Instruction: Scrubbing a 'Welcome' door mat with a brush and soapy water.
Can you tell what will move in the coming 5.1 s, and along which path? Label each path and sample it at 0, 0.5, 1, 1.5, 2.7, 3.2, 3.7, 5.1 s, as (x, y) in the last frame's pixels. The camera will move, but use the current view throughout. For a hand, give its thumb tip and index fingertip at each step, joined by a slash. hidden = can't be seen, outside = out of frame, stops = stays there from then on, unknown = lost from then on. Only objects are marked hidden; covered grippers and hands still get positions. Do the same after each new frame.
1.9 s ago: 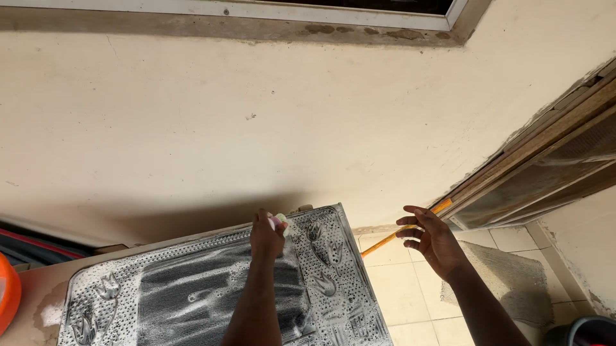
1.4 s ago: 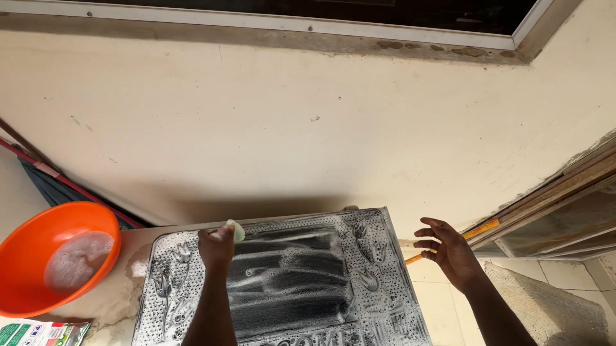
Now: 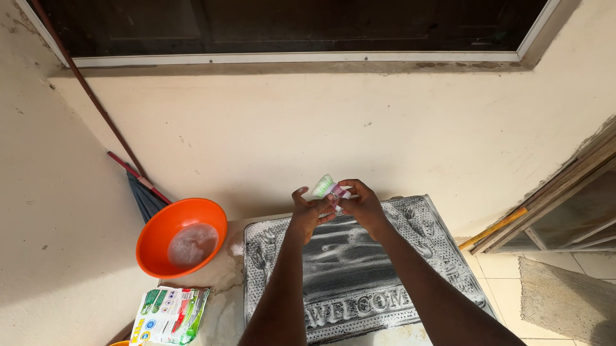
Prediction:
small pink scrub brush with green-white bristles: (329, 189) (421, 197) (399, 203) (409, 205) (416, 265) (438, 260) (423, 268) (348, 279)
left hand: (330, 195)/(305, 189) (304, 202)/(282, 200) (284, 233)/(263, 233) (295, 225)/(269, 229) (260, 234)/(247, 230) (273, 242)/(259, 235) (268, 251)/(260, 250) (163, 252)/(195, 245)
right hand: (336, 201)/(339, 187) (426, 192)/(426, 191) (396, 213)/(396, 202) (401, 209)/(402, 201) (410, 265)/(415, 258) (430, 263)/(435, 255) (417, 272)/(420, 265) (344, 284)/(350, 270)

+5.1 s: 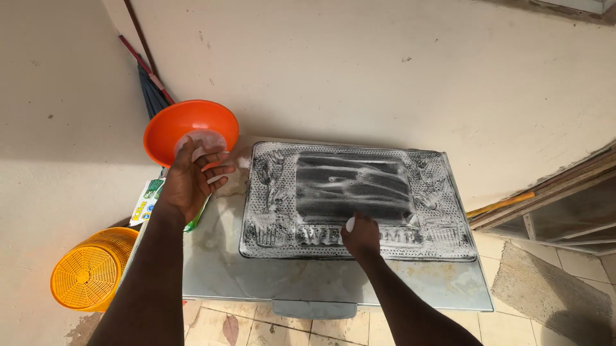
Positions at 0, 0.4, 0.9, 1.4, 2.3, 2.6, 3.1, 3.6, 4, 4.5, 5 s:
small pink scrub brush with green-white bristles: (350, 225) (267, 217) (360, 229) (444, 230) (443, 229) (420, 230) (282, 223) (388, 229) (336, 221) (334, 184) (333, 150)
left hand: (185, 137)/(216, 144) (127, 126)/(155, 131) (253, 122)/(266, 128) (284, 155)/(283, 155) (315, 164)/(309, 166) (283, 151)/(283, 155) (178, 131)/(204, 139) (189, 146)/(209, 151) (216, 155)/(223, 157) (232, 151)/(239, 153) (214, 145)/(222, 150)
right hand: (345, 227)/(354, 217) (263, 224)/(267, 208) (353, 231)/(358, 221) (439, 229)/(444, 222) (434, 232)/(442, 223) (413, 232)/(423, 223) (277, 229)/(286, 214) (380, 232)/(390, 223) (330, 225)/(340, 208) (338, 174)/(337, 187) (341, 152)/(334, 150)

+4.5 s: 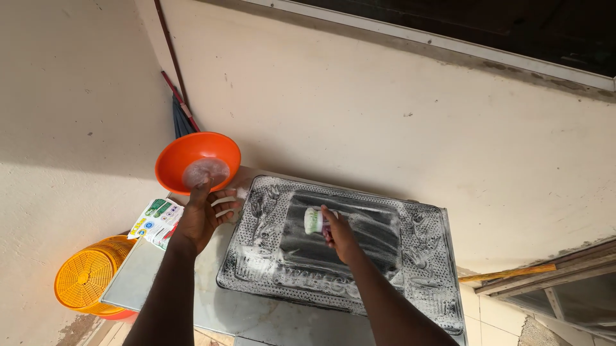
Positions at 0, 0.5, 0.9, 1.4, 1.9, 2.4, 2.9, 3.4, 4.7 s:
small pink scrub brush with green-white bristles: (317, 221) (317, 187) (268, 160) (239, 159) (233, 154) (230, 175) (225, 158) (335, 222) (307, 232)
left hand: (205, 179)/(219, 180) (192, 171)/(204, 176) (140, 150)/(154, 157) (107, 131)/(122, 141) (90, 131)/(122, 143) (79, 125)/(119, 138) (110, 127)/(143, 140) (204, 137)/(227, 146) (204, 145)/(226, 157)
right hand: (320, 211)/(320, 224) (322, 190)/(319, 187) (264, 168)/(269, 158) (242, 156)/(250, 151) (233, 158)/(232, 142) (229, 175)/(230, 160) (237, 154)/(231, 152) (338, 216)/(341, 213) (306, 229)/(313, 229)

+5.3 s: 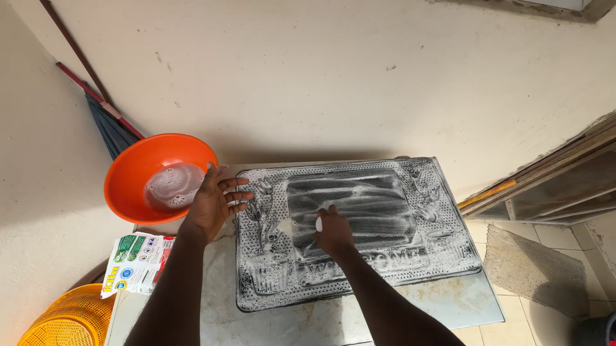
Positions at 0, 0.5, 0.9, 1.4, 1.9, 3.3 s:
small pink scrub brush with green-white bristles: (320, 224) (400, 214) (428, 221) (263, 262) (369, 247) (406, 246)
left hand: (210, 163)/(230, 167) (250, 181)/(263, 182) (276, 184)/(286, 181) (189, 206)/(223, 200) (214, 205)/(238, 197) (253, 215)/(266, 208)
right hand: (317, 236)/(319, 216) (402, 214)/(409, 209) (424, 228)/(433, 215) (257, 274)/(263, 255) (366, 250)/(373, 239) (400, 248)/(408, 236)

